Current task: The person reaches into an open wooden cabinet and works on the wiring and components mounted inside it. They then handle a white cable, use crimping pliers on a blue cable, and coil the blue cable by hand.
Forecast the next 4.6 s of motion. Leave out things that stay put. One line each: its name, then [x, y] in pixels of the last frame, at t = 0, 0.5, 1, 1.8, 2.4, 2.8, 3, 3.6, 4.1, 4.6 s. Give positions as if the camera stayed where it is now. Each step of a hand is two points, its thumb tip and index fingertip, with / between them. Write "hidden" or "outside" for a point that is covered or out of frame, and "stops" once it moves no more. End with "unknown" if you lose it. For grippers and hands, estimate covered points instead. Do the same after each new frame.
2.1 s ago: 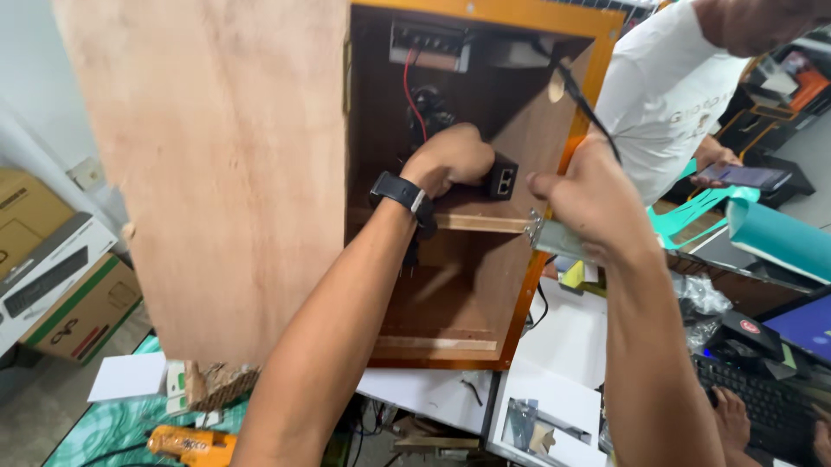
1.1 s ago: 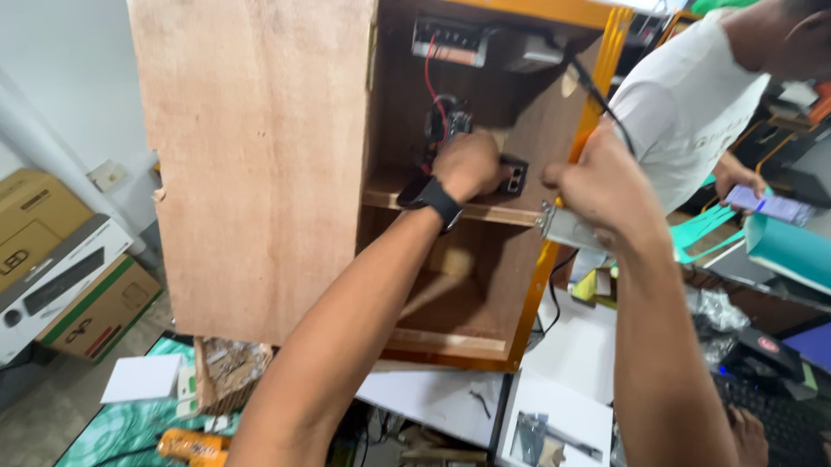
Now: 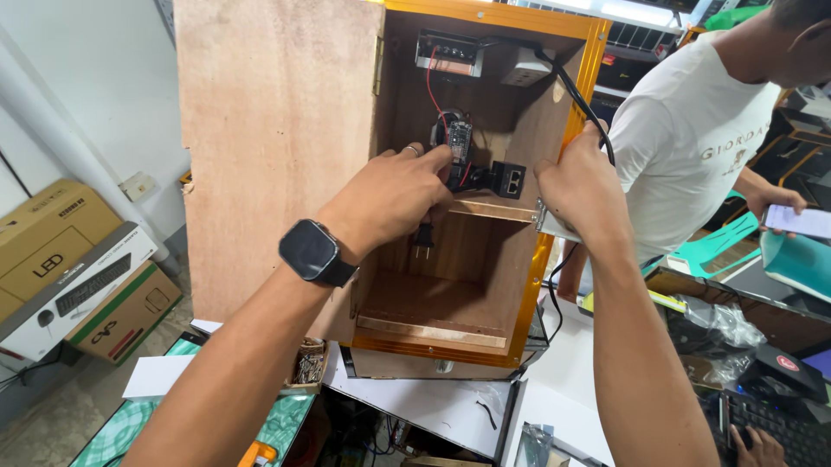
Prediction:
black power plug with cord: [423, 236] [474, 173] [527, 123] [526, 102] [522, 102] [516, 99] [522, 94] [508, 89] [529, 96] hidden
left hand: [428, 211]/[429, 215] [483, 193]/[481, 176] [542, 133]/[516, 143] [530, 105]/[511, 97] [526, 104]/[506, 100] [520, 100]/[511, 99] [522, 94]/[510, 93] [510, 99]/[506, 115] [499, 156]/[486, 139] [502, 174]/[508, 176]
right hand: [546, 162]/[601, 123] [547, 170]/[600, 134] [546, 175]/[607, 136] [545, 163]/[607, 138] [553, 158]/[613, 139] [554, 168]/[620, 147] [551, 168]/[611, 146] [547, 175]/[606, 157] [553, 165]/[599, 156] [558, 182]/[587, 196]

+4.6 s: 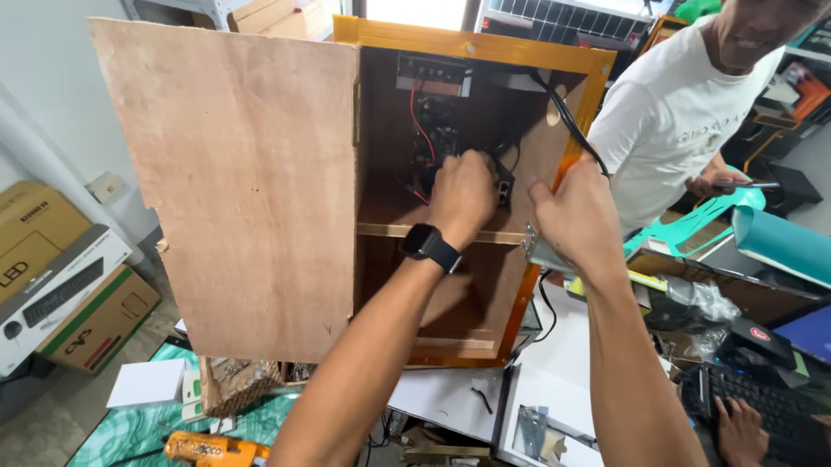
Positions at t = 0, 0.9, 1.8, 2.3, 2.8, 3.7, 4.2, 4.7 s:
black PoE adapter: [501, 189] [482, 215] hidden hidden hidden hidden hidden hidden
clear plastic bag of connectors: hidden [628, 434] [628, 434] [628, 434] [681, 445] [635, 447] stops
white cardboard box insert: [556, 413] [556, 413] [556, 413] [556, 413] [556, 413] [546, 431] [618, 388] [630, 417]
small gray antistatic bag: [531, 431] [531, 431] [531, 431] [531, 431] [531, 431] [531, 431] [579, 381] [581, 428]
left hand: [483, 174]/[488, 175] [462, 281]/[479, 250] [474, 443]/[480, 434] outside outside [498, 439]/[480, 423] [582, 391]/[553, 363] [498, 412]/[497, 413]
right hand: [535, 180]/[561, 191] [509, 239]/[535, 227] [606, 408]/[600, 406] outside [665, 465]/[664, 455] outside/[581, 441] [647, 420]/[665, 390] [673, 463]/[690, 437]

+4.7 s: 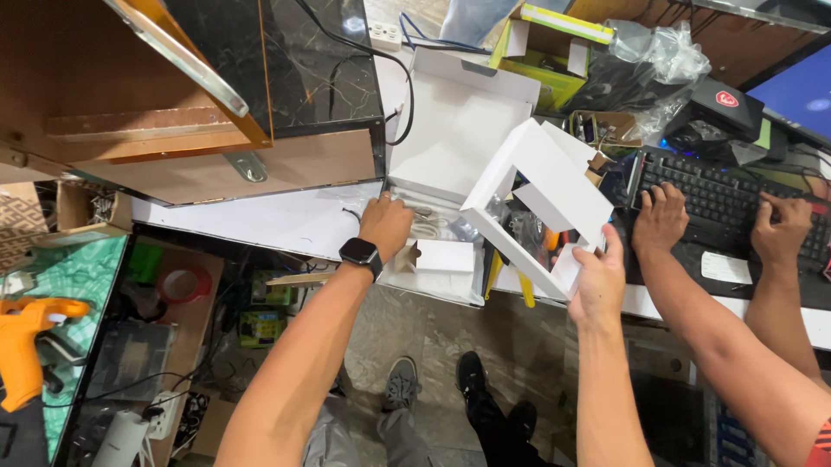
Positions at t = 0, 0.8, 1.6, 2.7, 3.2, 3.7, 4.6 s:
white cardboard box insert: [539, 210] [485, 214] [480, 212] [443, 234] [438, 236] [430, 227] [430, 227]
bundled white cable: [421, 222] [372, 215] [394, 219] [376, 227] [380, 228] [410, 244] [414, 251]
left hand: [399, 222]/[400, 224] [367, 219]/[370, 203] [404, 234]/[389, 214] [384, 240]/[375, 219] [381, 249]/[376, 210] [398, 254]/[410, 231] [412, 258]/[414, 240]
right hand: [577, 250]/[603, 222] [529, 248]/[546, 217] [525, 250]/[539, 218] [487, 257]/[501, 227] [479, 254]/[495, 230] [425, 255]/[428, 234] [439, 242]/[437, 245]

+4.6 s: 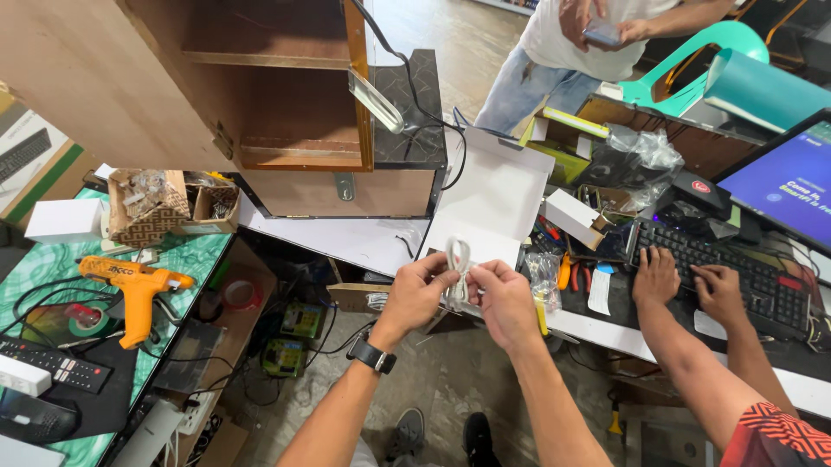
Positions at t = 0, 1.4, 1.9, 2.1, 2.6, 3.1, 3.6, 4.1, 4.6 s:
bundled white cable: [457, 272] [454, 264] [456, 262] [455, 260] [460, 267] [449, 254] [451, 259] hidden hidden
thin white twist tie: [460, 275] [462, 263] [466, 261] [466, 260] [468, 264] [467, 264] [482, 265] [408, 217] [325, 84]
left hand: [457, 274]/[458, 263] [452, 263]/[457, 251] [459, 260]/[456, 248] [457, 255]/[455, 248] [462, 261]/[462, 254] [452, 250]/[446, 240] [449, 264]/[437, 252] [389, 241]/[392, 238] [281, 45]/[247, 16]
right hand: [476, 269]/[475, 272] [470, 266]/[471, 256] [483, 261]/[478, 262] [476, 266]/[476, 258] [475, 269]/[478, 265] [476, 264]/[475, 271] [490, 259]/[488, 263] [417, 206]/[413, 208] [324, 91]/[328, 82]

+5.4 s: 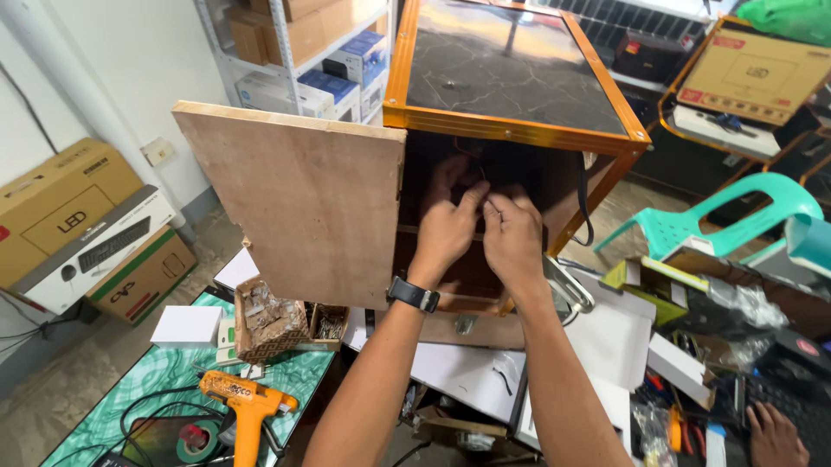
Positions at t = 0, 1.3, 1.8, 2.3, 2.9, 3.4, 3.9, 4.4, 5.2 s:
thin white twist tie: [487, 198] [502, 203] [475, 209] [474, 213] [458, 192] hidden hidden hidden hidden
left hand: [484, 182]/[463, 155] [461, 189]/[464, 169] [463, 177]/[454, 145] [460, 167]/[452, 167] [454, 174]/[448, 165] [447, 188]/[451, 176] [449, 187]/[453, 176] [438, 201]/[453, 171] [441, 179]/[438, 171]
right hand: [488, 202]/[485, 194] [495, 200]/[492, 182] [490, 173]/[488, 170] [478, 193]/[471, 187] [459, 189]/[465, 160] [466, 186]/[460, 146] [468, 173]/[461, 163] [466, 177]/[457, 161] [475, 171]/[468, 165]

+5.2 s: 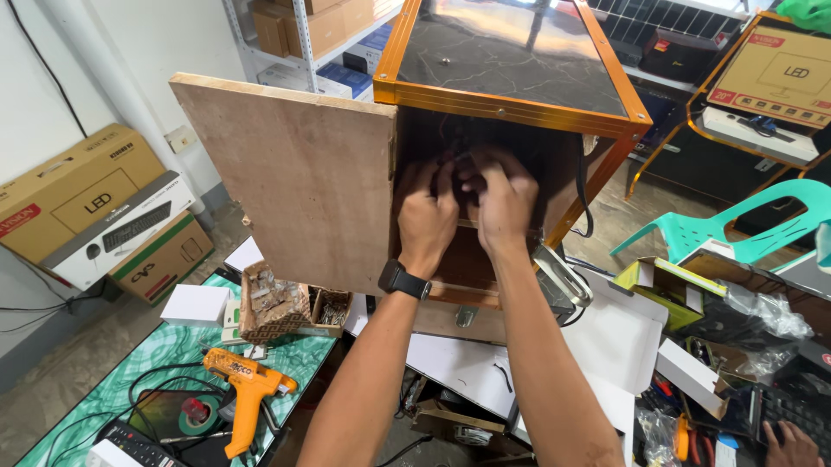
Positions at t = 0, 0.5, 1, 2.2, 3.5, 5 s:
thin white twist tie: hidden [480, 198] [465, 184] hidden hidden hidden
left hand: [447, 168]/[444, 160] [460, 167]/[462, 171] [461, 189]/[456, 150] [471, 185]/[458, 145] [458, 171]/[443, 139] [469, 176]/[470, 168]
right hand: [482, 160]/[475, 154] [491, 182]/[484, 179] [466, 167]/[462, 159] [470, 187]/[471, 163] [476, 178]/[474, 168] [485, 175]/[483, 171]

